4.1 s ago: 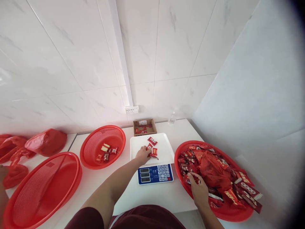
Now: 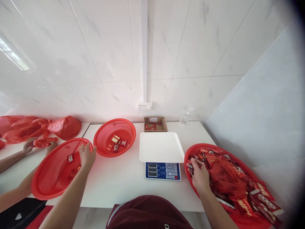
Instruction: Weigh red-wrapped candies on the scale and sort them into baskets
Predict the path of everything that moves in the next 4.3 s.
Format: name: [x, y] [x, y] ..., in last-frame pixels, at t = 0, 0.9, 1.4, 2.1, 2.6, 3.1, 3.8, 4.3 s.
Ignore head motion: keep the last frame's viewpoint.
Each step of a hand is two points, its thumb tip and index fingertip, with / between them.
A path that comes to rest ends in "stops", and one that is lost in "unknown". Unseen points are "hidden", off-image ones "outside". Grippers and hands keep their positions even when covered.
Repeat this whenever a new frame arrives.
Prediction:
bunch of dark red candies: [195, 164] [161, 149] [152, 145] [158, 151] stops
handful of red and orange candies: hidden hidden hidden hidden [210, 173] [194, 168] [174, 148] [150, 163]
left hand: [96, 147]/[91, 143] [135, 166]/[133, 158] [128, 175]/[127, 168] [146, 174]/[146, 166] [152, 176]/[152, 168] [148, 176]/[148, 167] [148, 177]/[148, 169] [149, 155]/[154, 160]
right hand: [191, 159]/[192, 160] [160, 148]/[162, 143] [142, 150]/[141, 144] [197, 184]/[197, 174] [206, 173]/[204, 172] [191, 171]/[191, 165] [172, 148]/[172, 151] [148, 161]/[145, 157]

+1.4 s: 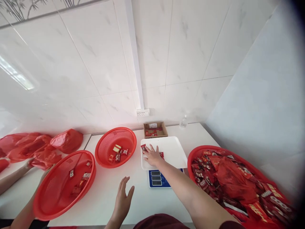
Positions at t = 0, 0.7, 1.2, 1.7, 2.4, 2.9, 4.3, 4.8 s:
bunch of dark red candies: [153, 152] [160, 157] [160, 157] [160, 157] [160, 157] [160, 157] [158, 152] [160, 154]
handful of red and orange candies: hidden hidden [216, 177] [199, 173] [176, 153] [152, 171] [132, 181] [145, 181]
left hand: [131, 186]/[130, 178] [149, 183]/[148, 175] [155, 185]/[155, 176] [151, 185]/[151, 176] [151, 186]/[151, 177] [150, 163]/[156, 167] [133, 176]/[135, 175] [141, 173]/[146, 175]
right hand: [144, 158]/[142, 151] [205, 191]/[203, 179] [212, 177]/[210, 176] [196, 176]/[196, 169] [173, 154]/[174, 156] [150, 169]/[147, 165] [149, 162]/[147, 155] [201, 183]/[202, 176]

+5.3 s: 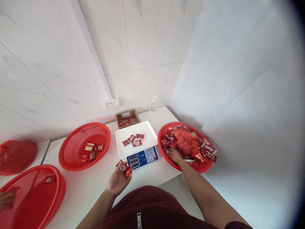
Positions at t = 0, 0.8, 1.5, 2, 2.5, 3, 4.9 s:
handful of red and orange candies: [124, 169] [125, 168] [121, 171] [119, 173] [122, 170] [122, 172] [130, 174]
left hand: [122, 163]/[127, 163] [123, 162]/[127, 162] [119, 164]/[124, 164] [116, 167]/[120, 167] [121, 164]/[124, 164] [120, 165]/[124, 165] [130, 165]/[133, 166]
right hand: [167, 154]/[167, 149] [176, 143]/[177, 141] [141, 139]/[142, 133] [168, 148]/[168, 148] [171, 155]/[171, 153] [169, 143]/[169, 143] unknown

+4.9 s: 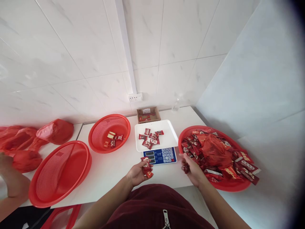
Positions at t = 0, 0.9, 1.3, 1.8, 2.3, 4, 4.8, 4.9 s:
bunch of dark red candies: [151, 137] [151, 137] [151, 137] [151, 137] [152, 140] hidden [71, 167] [71, 167]
handful of red and orange candies: [147, 167] [163, 172] [159, 171] [171, 170] [196, 165] [197, 162] stops
left hand: [147, 159]/[150, 161] [153, 167]/[150, 155] [158, 173]/[154, 156] [151, 159]/[146, 144] [150, 149]/[149, 133] unknown

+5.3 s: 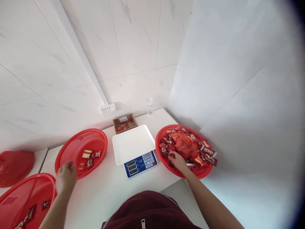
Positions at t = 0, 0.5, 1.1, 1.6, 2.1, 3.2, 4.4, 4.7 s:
bright red wrapped candy: hidden hidden hidden hidden hidden hidden [158, 154] [139, 154]
handful of maroon wrapped candies: hidden hidden hidden [174, 154] [180, 151] [165, 151] [163, 156] [157, 158]
left hand: [74, 164]/[73, 161] [87, 171]/[79, 164] [137, 173]/[138, 164] [139, 177]/[140, 170] [144, 180]/[145, 174] [142, 180]/[142, 173] [154, 166]/[152, 156] [142, 152]/[144, 152]
right hand: [170, 156]/[168, 154] [164, 158]/[161, 150] [172, 166]/[168, 154] [171, 156]/[170, 153] [177, 151]/[175, 150] [166, 155]/[162, 148] [159, 158]/[160, 157] [153, 156]/[153, 158]

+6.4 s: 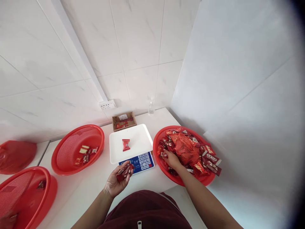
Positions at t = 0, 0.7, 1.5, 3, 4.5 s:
handful of maroon wrapped candies: [124, 171] [123, 176] [106, 184] [85, 188] [105, 170]
handful of mixed red candies: hidden [163, 154] [156, 147] [128, 143] [126, 145]
left hand: [125, 166]/[129, 160] [125, 170]/[129, 164] [109, 175]/[112, 172] [87, 180]/[92, 175] [109, 164]/[112, 158]
right hand: [164, 157]/[162, 154] [163, 160]/[161, 154] [155, 142]/[157, 142] [129, 142]/[130, 142] [154, 165]/[157, 164]

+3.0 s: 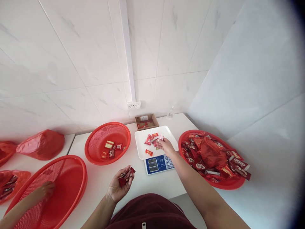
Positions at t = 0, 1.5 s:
handful of maroon wrapped candies: [126, 176] [141, 163]
left hand: [127, 170]/[130, 166] [145, 157]/[145, 153]
right hand: [158, 140]/[158, 140] [189, 163]/[191, 162]

